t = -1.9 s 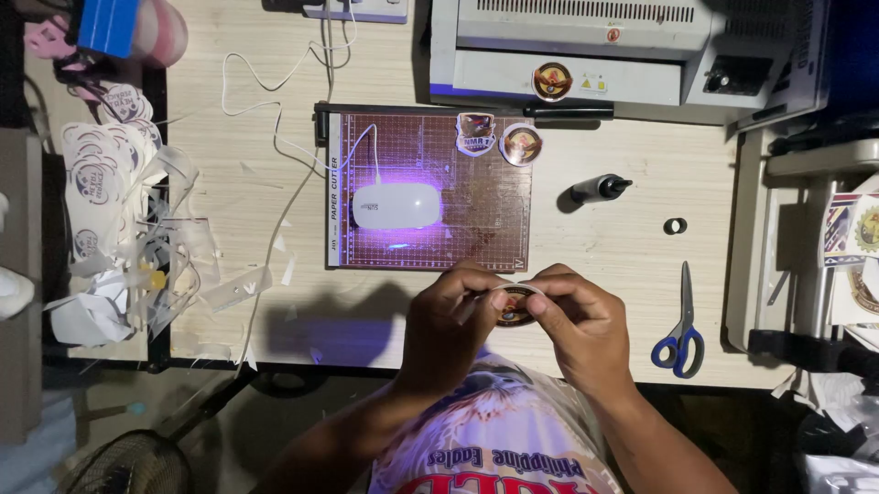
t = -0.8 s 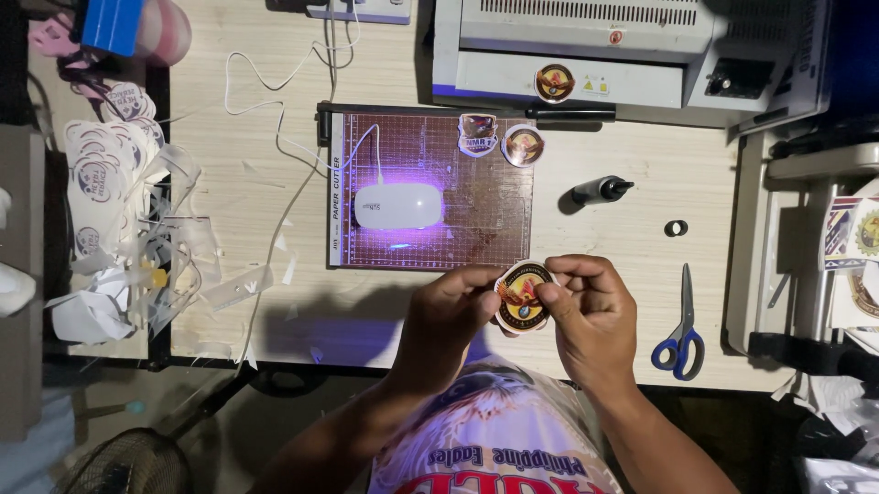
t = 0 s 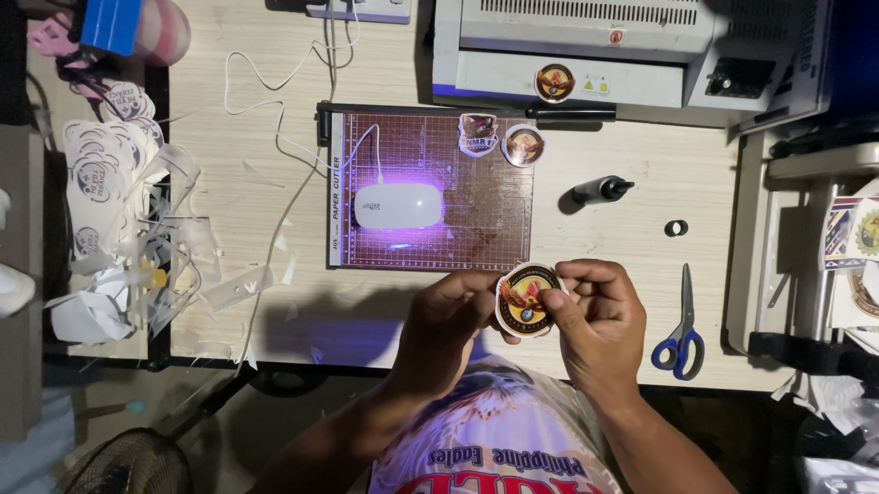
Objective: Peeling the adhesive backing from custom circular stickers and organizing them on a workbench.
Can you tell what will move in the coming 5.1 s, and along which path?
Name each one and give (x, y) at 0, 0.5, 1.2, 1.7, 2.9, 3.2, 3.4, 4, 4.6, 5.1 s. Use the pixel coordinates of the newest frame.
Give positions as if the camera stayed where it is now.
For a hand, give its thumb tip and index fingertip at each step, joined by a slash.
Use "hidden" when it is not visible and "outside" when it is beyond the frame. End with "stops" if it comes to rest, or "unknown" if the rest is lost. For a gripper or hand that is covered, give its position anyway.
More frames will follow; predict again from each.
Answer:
round black and gold eagle sticker: (527, 299) (528, 295) (511, 285) (513, 283) (506, 281) (505, 279) (513, 280) (514, 280) (510, 292) (516, 301)
left hand: (482, 298)/(512, 288) (491, 297)/(509, 293) (469, 288)/(486, 245) (492, 293)/(498, 287) (468, 296)/(496, 273) (468, 298)/(492, 280) (475, 291)/(490, 286) (478, 299)/(499, 293) (467, 280)/(487, 276) (484, 290)/(491, 286)
right hand: (553, 294)/(565, 270) (561, 289)/(563, 268) (523, 334)/(535, 255) (536, 292)/(525, 286) (522, 308)/(535, 283) (518, 314)/(536, 284) (540, 305)/(569, 261) (551, 289)/(545, 270) (557, 284)/(535, 278) (568, 284)/(538, 275)

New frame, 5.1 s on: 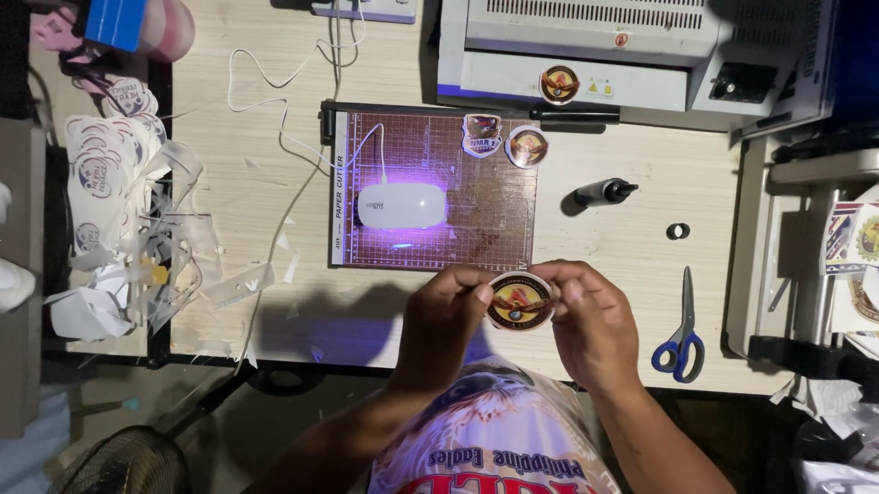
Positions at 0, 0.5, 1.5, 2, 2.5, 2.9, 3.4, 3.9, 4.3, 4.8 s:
round black and gold eagle sticker: (519, 301) (518, 309) (512, 300) (510, 299) (507, 293) (503, 291) (500, 288) (499, 281) (512, 155) (501, 61)
left hand: (487, 290)/(494, 285) (501, 298)/(500, 297) (488, 281)/(499, 286) (503, 289)/(503, 290) (479, 266)/(496, 282) (496, 276)/(501, 272) (478, 262)/(498, 263) (473, 256)/(497, 259) (467, 257)/(476, 252) (469, 267)/(478, 262)
right hand: (572, 284)/(541, 275) (532, 298)/(528, 296) (556, 279)/(526, 290) (515, 302)/(516, 288) (534, 284)/(512, 293) (538, 279)/(508, 291) (538, 276)/(502, 288) (535, 276)/(508, 284) (525, 162)/(531, 153) (504, 81)/(525, 67)

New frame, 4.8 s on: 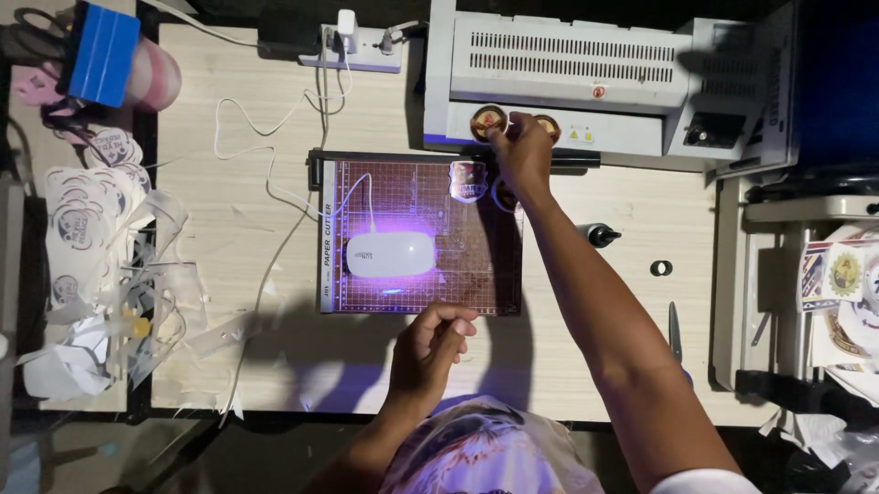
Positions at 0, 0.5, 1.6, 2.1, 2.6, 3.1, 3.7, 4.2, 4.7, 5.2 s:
round black and gold eagle sticker: (543, 129) (539, 131) (489, 319) (495, 333) (500, 336) (504, 342) (507, 347) (512, 353) (519, 368) (513, 342)
left hand: (464, 324)/(472, 317) (468, 327)/(478, 322) (473, 317)/(486, 318) (469, 324)/(491, 331) (473, 328)/(493, 338) (472, 333)/(495, 342) (451, 336)/(492, 329) (467, 356)/(488, 341) (469, 369)/(486, 348) (477, 352)/(485, 336)
right hand: (491, 131)/(511, 117) (529, 148)/(555, 128) (517, 312)/(502, 302) (529, 322)/(509, 318) (538, 320)/(513, 318) (544, 326)/(517, 325) (547, 330)/(521, 327) (554, 345)/(530, 334) (567, 357)/(539, 344) (541, 331)/(535, 304)

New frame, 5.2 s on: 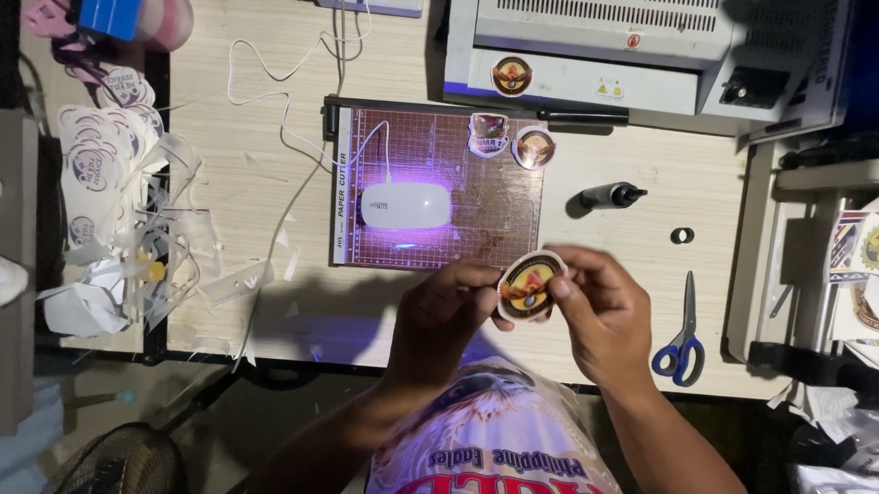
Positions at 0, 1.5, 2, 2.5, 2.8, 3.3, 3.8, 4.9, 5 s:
round black and gold eagle sticker: (530, 285) (512, 253) (510, 253) (500, 252) stops
left hand: (491, 296)/(500, 283) (491, 289)/(488, 278) (491, 283)/(489, 274) (496, 279)/(488, 268) (492, 273)/(487, 264) (494, 271)/(490, 262) (496, 275)/(492, 263) stops
right hand: (558, 281)/(552, 255) (495, 297)/(510, 274) (498, 292)/(510, 270) (507, 281)/(512, 263) (506, 274)/(508, 263) (506, 272)/(508, 261) (507, 275)/(508, 263) stops

